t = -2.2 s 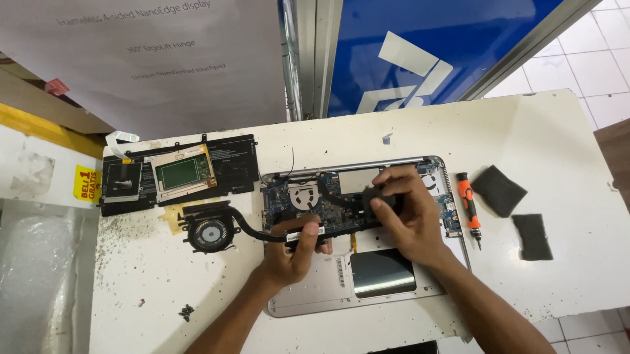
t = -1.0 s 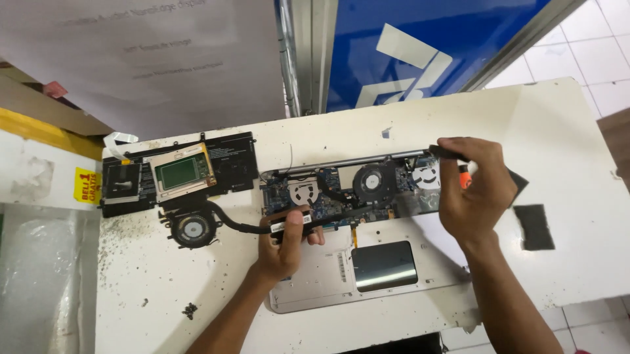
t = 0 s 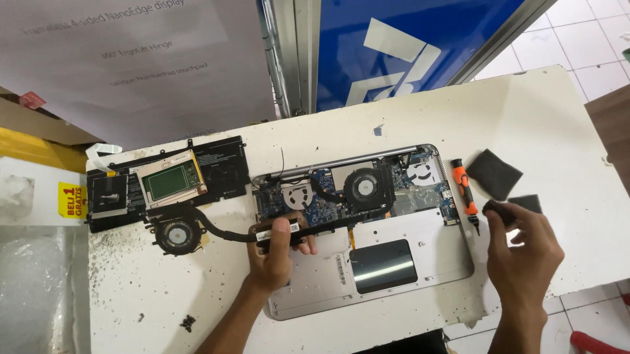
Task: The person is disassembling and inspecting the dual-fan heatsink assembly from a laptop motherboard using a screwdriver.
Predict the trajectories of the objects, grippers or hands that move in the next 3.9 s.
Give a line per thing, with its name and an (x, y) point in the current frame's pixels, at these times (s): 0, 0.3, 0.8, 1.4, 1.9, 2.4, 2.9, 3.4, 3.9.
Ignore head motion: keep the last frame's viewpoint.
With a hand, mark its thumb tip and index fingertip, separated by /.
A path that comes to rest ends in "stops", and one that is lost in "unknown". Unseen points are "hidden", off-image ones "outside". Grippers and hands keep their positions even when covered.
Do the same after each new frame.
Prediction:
dual-fan heatsink assembly: (282, 231) (284, 236) (289, 235) (276, 239) (279, 258) (299, 277) (305, 270) (310, 263) (309, 271)
small black foam sponge: (499, 211) (431, 223) (410, 191) (390, 263) (392, 272) (310, 241) (322, 236) (346, 214) (376, 201)
left hand: (283, 220)/(308, 249) (291, 225)/(309, 259) (296, 225)/(312, 261) (252, 215)/(285, 235) (287, 226)/(312, 237) (299, 236)/(322, 301) (307, 233)/(315, 304) (312, 229)/(345, 272) (316, 234)/(326, 282)
right hand: (491, 214)/(499, 206) (426, 230)/(432, 217) (411, 190)/(421, 191) (370, 290)/(392, 289) (380, 287)/(381, 272) (321, 257)/(316, 242) (327, 258)/(324, 235) (355, 206)/(344, 210) (383, 191)/(374, 197)

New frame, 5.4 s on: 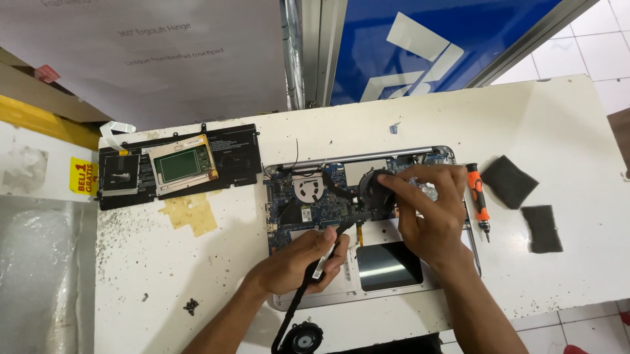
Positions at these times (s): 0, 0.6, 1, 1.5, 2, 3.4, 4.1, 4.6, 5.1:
dual-fan heatsink assembly: (317, 264) (321, 266) (321, 266) (314, 263) (312, 260) (320, 267) (311, 260) (313, 262) (306, 258)
small black foam sponge: (383, 189) (382, 191) (388, 190) (385, 200) (380, 207) (372, 200) (413, 171) (422, 185) (430, 199)
left hand: (333, 230)/(327, 273) (337, 232)/(328, 271) (339, 234)/(330, 274) (328, 229)/(320, 272) (325, 227)/(320, 269) (344, 238)/(329, 275) (328, 228)/(321, 265) (318, 223)/(335, 278) (315, 215)/(326, 274)
right hand: (403, 176)/(384, 177) (400, 182)/(385, 180) (407, 179)/(393, 179) (408, 188)/(386, 191) (405, 196)/(377, 201) (388, 191)/(369, 191) (416, 180)/(407, 172) (414, 195)/(414, 172) (423, 192)/(401, 181)

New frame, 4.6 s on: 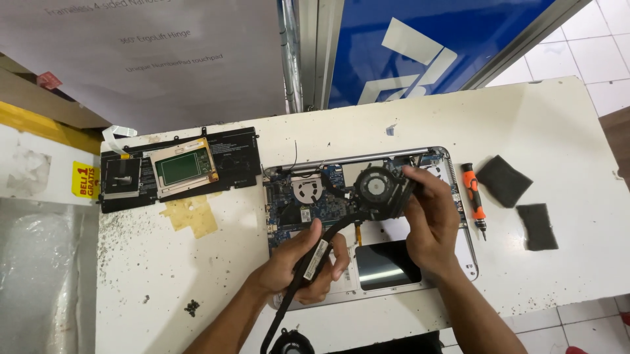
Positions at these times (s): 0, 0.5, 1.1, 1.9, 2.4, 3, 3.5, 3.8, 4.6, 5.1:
dual-fan heatsink assembly: (313, 262) (306, 258) (275, 241) (298, 243) (305, 250) (306, 250) (307, 246) (302, 242) (302, 237) (316, 248)
small black foam sponge: (418, 186) (427, 199) (427, 202) (427, 205) (447, 176) (400, 198) (389, 210) (392, 216) (408, 201) (437, 188)
left hand: (318, 224)/(335, 278) (315, 216)/(326, 273) (258, 192)/(302, 261) (323, 242)/(345, 240) (326, 234)/(350, 256) (328, 234)/(348, 253) (330, 231)/(350, 250) (323, 222)/(347, 243) (319, 217)/(346, 238) (350, 242)/(357, 259)
right hand: (411, 196)/(410, 174) (420, 193)/(398, 182) (379, 228)/(370, 222) (401, 192)/(396, 212) (450, 179)/(455, 148) (417, 192)/(401, 193) (401, 206)/(385, 209) (399, 210)/(388, 214) (423, 196)/(409, 195) (443, 190)/(422, 181)

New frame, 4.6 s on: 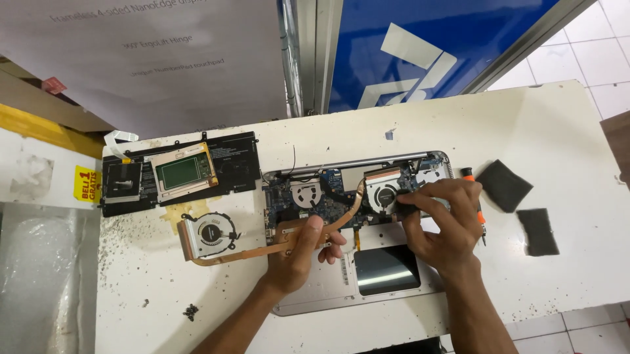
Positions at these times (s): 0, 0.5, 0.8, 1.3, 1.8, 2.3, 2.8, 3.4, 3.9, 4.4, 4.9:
dual-fan heatsink assembly: (299, 241) (312, 253) (316, 252) (343, 222) (364, 231) (381, 251) (381, 264) (364, 261) (364, 265) (373, 261) (370, 255)
small black foam sponge: (405, 206) (434, 193) (434, 204) hidden hidden hidden (374, 230) (291, 262) hidden hidden hidden
left hand: (316, 222)/(343, 243) (346, 246)/(354, 263) (353, 252)/(352, 270) (320, 241)/(336, 244) (199, 208)/(259, 174) (260, 202)/(325, 214) (274, 209)/(341, 223) (265, 217)/(312, 238) (258, 224)/(328, 244) (272, 221)/(308, 255) (259, 222)/(326, 237)
right hand: (419, 200)/(405, 199) (440, 195)/(419, 186) (446, 191)/(412, 196) (457, 177)/(438, 197) (489, 182)/(463, 202) (494, 186)/(477, 195) (381, 235)/(378, 231) (300, 275)/(294, 270) (302, 269)/(281, 256) (312, 264)/(289, 260) (311, 260)/(287, 249)

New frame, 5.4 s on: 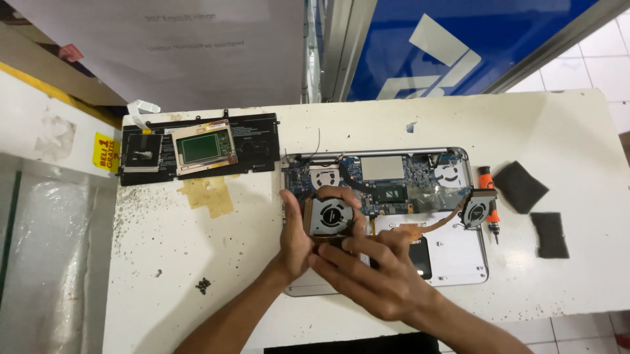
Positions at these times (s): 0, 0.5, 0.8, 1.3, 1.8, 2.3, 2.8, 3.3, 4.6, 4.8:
dual-fan heatsink assembly: (399, 235) (392, 241) (387, 246) (384, 261) (404, 215) (419, 204) (412, 190) (397, 182) (414, 203) (428, 205)
small black foam sponge: hidden (527, 271) (526, 282) (524, 301) (538, 288) (550, 277) (581, 248) (543, 235) (532, 224) (530, 222)
orange and black screwdriver: (489, 201) (489, 201) (489, 201) (489, 201) (489, 201) (489, 201) (489, 201) (489, 201) (579, 228) (596, 228)
left hand: (285, 191)/(351, 209) (259, 177)/(332, 198) (252, 173)/(328, 199) (233, 188)/(321, 217) (255, 171)/(327, 160) (288, 163)/(363, 178) (298, 167)/(341, 177) (284, 166)/(318, 172) (293, 176)/(328, 187) (307, 180)/(350, 190)
right hand: (327, 266)/(315, 258) (531, 267)/(516, 263) (518, 251)/(517, 243) (480, 287)/(474, 274) (488, 274)/(499, 265) (507, 236)/(510, 243) (545, 219)/(607, 218) (523, 222)/(535, 209) (577, 236)/(565, 237) (556, 231)/(574, 236)

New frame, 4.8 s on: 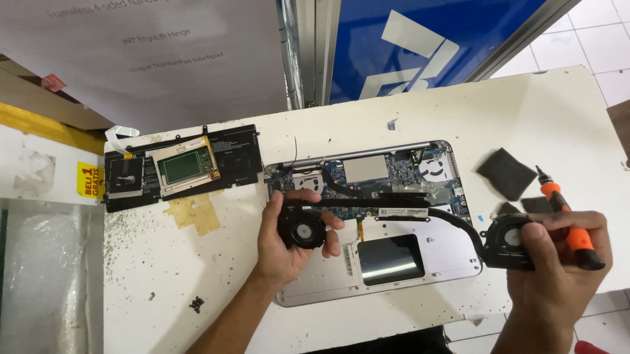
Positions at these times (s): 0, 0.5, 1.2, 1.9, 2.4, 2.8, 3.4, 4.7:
dual-fan heatsink assembly: (400, 208) (376, 201) (290, 171) (260, 192) (269, 191) (243, 214) (258, 203) (263, 171)
orange and black screwdriver: (568, 218) (521, 234) (388, 239) (373, 241) (379, 246) (351, 252) (357, 256) (376, 248)
left hand: (276, 195)/(319, 201) (225, 202)/(306, 166) (292, 226)/(318, 172) (268, 206)/(321, 210) (259, 200)/(331, 173) (205, 195)/(257, 203) (234, 191)/(285, 182) (251, 230)/(266, 182)
right hand: (532, 223)/(551, 227) (499, 233)/(510, 250) (346, 258)/(363, 266) (338, 258)/(358, 271) (344, 267)/(367, 281) (313, 282)/(338, 292) (320, 287)/(352, 298) (360, 275)/(347, 269)

